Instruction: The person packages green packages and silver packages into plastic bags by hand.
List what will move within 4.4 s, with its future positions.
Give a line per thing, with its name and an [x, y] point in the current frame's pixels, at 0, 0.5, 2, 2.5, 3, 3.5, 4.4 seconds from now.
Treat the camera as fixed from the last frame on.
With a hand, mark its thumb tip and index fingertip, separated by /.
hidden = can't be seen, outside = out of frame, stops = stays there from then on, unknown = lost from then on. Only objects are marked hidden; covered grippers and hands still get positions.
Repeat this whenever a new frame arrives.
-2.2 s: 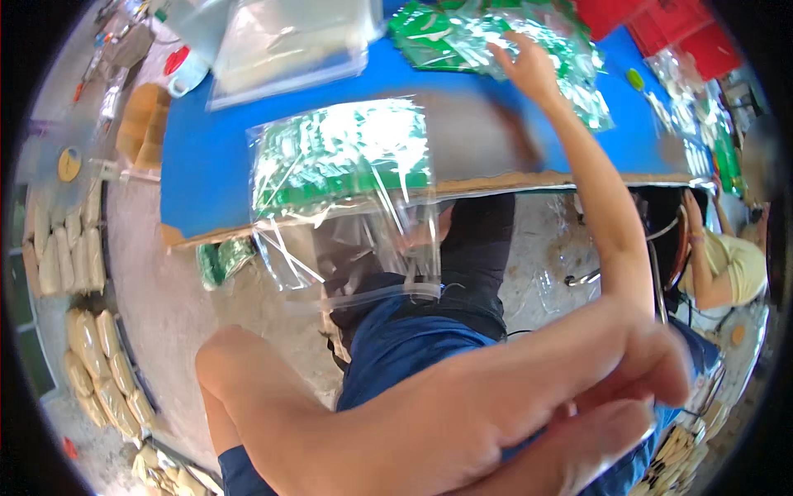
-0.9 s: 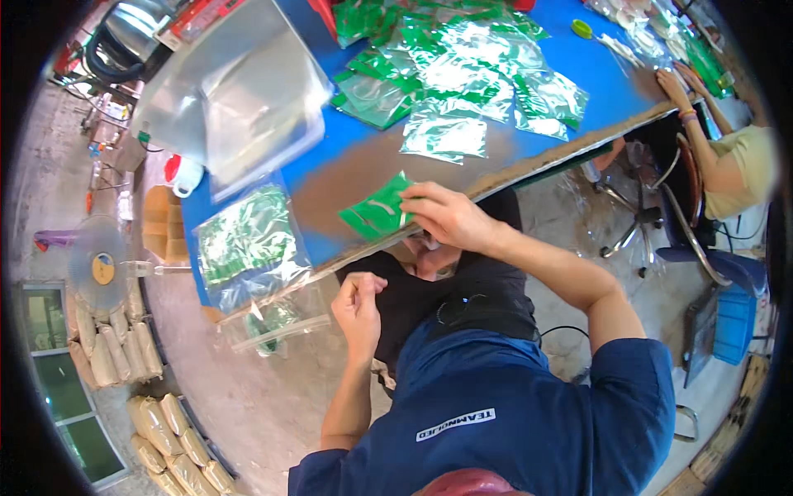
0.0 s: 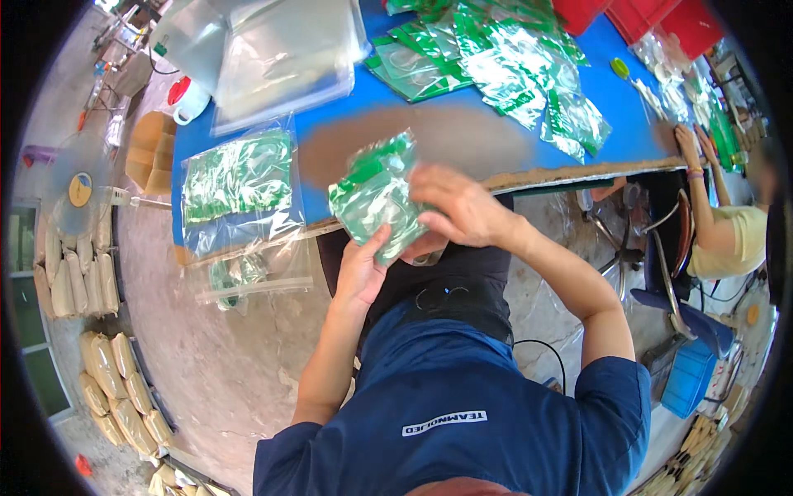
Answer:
stack of green and silver packages: [374, 208] [350, 219] [336, 207] [337, 213] [357, 240] [369, 233] [362, 228]
small bunch of silver packages with green tops: [387, 161] [369, 134] hidden hidden hidden hidden hidden
small bunch of green packages: [419, 68] [419, 68] [396, 123] [408, 118] [377, 102] [427, 98] [399, 118]
left hand: [385, 226]/[386, 211] [362, 236]/[361, 218] [335, 242]/[337, 205] [344, 246]/[337, 214] [361, 273]/[357, 241] [369, 262]/[371, 233] [366, 252]/[361, 226]
right hand: [427, 209]/[424, 186] [399, 183]/[394, 153] [387, 128]/[402, 134] [372, 185]/[376, 195] [379, 91]/[398, 84] [440, 83]/[436, 81] [401, 115]/[430, 95]

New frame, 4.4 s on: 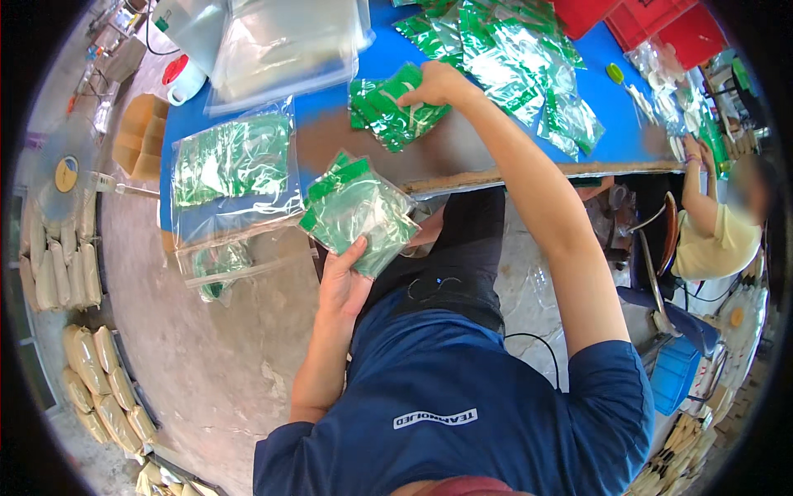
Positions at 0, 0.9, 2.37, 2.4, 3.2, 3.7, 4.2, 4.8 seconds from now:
stack of green and silver packages: [359, 215] [354, 202] [351, 210] [350, 210] [344, 249] [342, 233] [370, 210] [381, 198]
silver package with green top: hidden hidden [390, 103] [392, 119] [400, 177] hidden hidden hidden
silver package with green top: hidden hidden hidden hidden hidden [551, 132] [551, 132] [415, 167]
left hand: [363, 239]/[357, 213] [348, 221]/[355, 206] [369, 241]/[365, 213] [364, 240]/[361, 213] [358, 272]/[351, 237] [349, 272]/[347, 238] [377, 232]/[378, 212] [386, 225]/[386, 203]
right hand: [401, 105]/[431, 88] [471, 92]/[494, 57] [409, 145]/[416, 107] [406, 165]/[406, 129] [415, 205]/[410, 191] [506, 97]/[512, 90] [431, 184]/[431, 174] [455, 163]/[438, 146]

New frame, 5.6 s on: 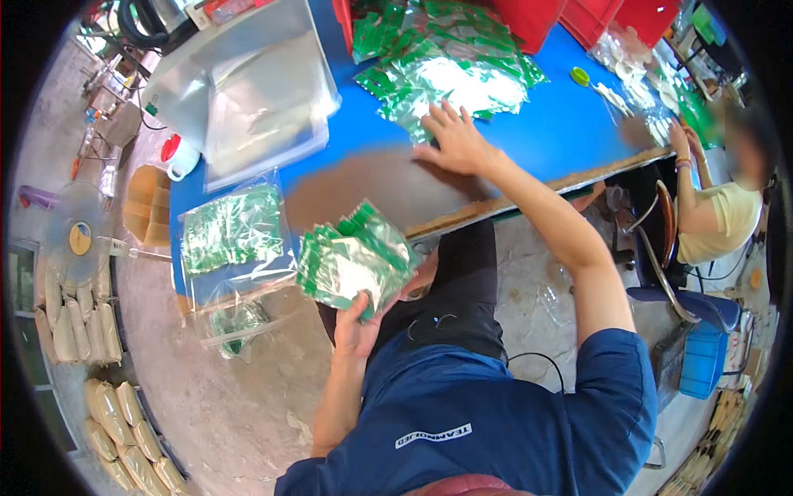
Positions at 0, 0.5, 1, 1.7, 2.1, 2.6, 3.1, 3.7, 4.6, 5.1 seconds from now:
stack of green and silver packages: [354, 260] [346, 260] [346, 266] [347, 267] [362, 269] [353, 278] [350, 278] [346, 265] [361, 251] [346, 241]
silver package with green top: [415, 120] [365, 219] hidden hidden hidden hidden hidden hidden hidden hidden
silver package with green top: hidden hidden hidden [424, 165] [432, 135] [395, 169] [379, 253] hidden hidden hidden
silver package with green top: hidden hidden hidden hidden hidden [470, 123] [431, 158] [399, 192] [463, 182] hidden
left hand: [363, 296]/[357, 266] [354, 294]/[352, 267] [351, 296]/[349, 273] [347, 302]/[346, 275] [360, 300]/[361, 276] [356, 318]/[355, 284] [345, 315]/[350, 285] [340, 310]/[347, 281] [351, 283]/[357, 265] [363, 267]/[358, 243]
right hand: [415, 155]/[419, 121] [404, 236]/[389, 217] [426, 138]/[436, 103] [434, 220]/[432, 182] [458, 204]/[467, 163] [412, 218]/[409, 181] [444, 212]/[443, 182] [403, 166]/[406, 148] [474, 217]/[461, 191] [396, 221]/[412, 168]

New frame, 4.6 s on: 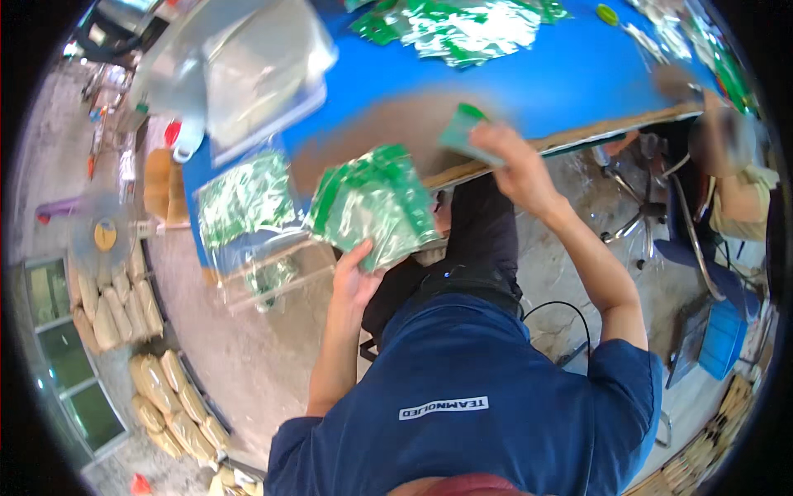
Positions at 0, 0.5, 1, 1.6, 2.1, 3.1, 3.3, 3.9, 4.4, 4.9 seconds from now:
clear zip bag containing green packages: [253, 221] [253, 221] [253, 221] [253, 221] [253, 221] [253, 221] [253, 221] [259, 225] [295, 195] [313, 192]
stack of green and silver packages: [373, 208] [354, 202] [366, 139] [349, 137] [378, 135] [380, 233] [382, 162] [408, 109] [406, 162] [434, 125]
left hand: [364, 242]/[371, 222] [372, 228]/[367, 202] [380, 183]/[335, 132] [370, 177]/[317, 125] [388, 180]/[352, 138] [362, 244]/[318, 199] [293, 276]/[260, 259] [266, 268]/[262, 260] [318, 162]/[315, 159] [353, 188]/[346, 175]
right hand: [487, 170]/[470, 144] [398, 181]/[416, 122] [385, 170]/[371, 103] [371, 176]/[364, 119] [399, 179]/[382, 143] [392, 248]/[386, 174] [391, 191]/[406, 109] [415, 124]/[442, 71] [417, 148]/[404, 150] [463, 110]/[443, 105]

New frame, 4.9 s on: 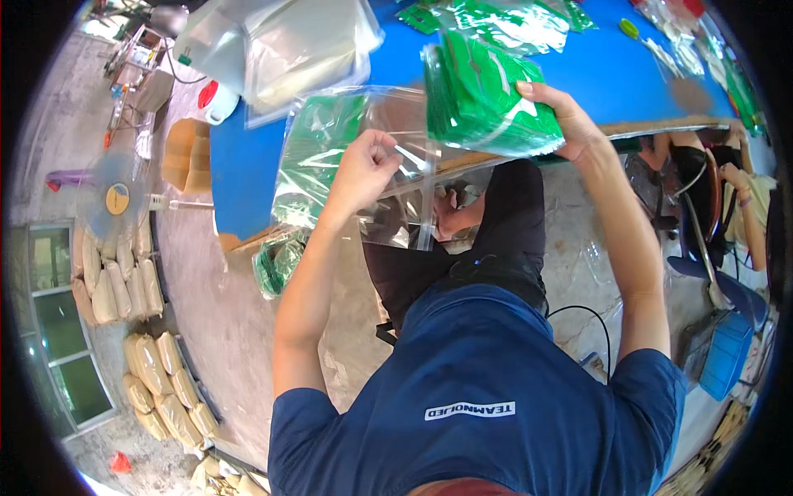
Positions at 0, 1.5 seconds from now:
clear zip bag containing green packages: [353, 161] [382, 148]
stack of green and silver packages: [488, 99] [359, 140]
left hand: [398, 156]/[392, 144] [286, 139]/[276, 134]
right hand: [518, 86]/[495, 84] [366, 124]/[377, 121]

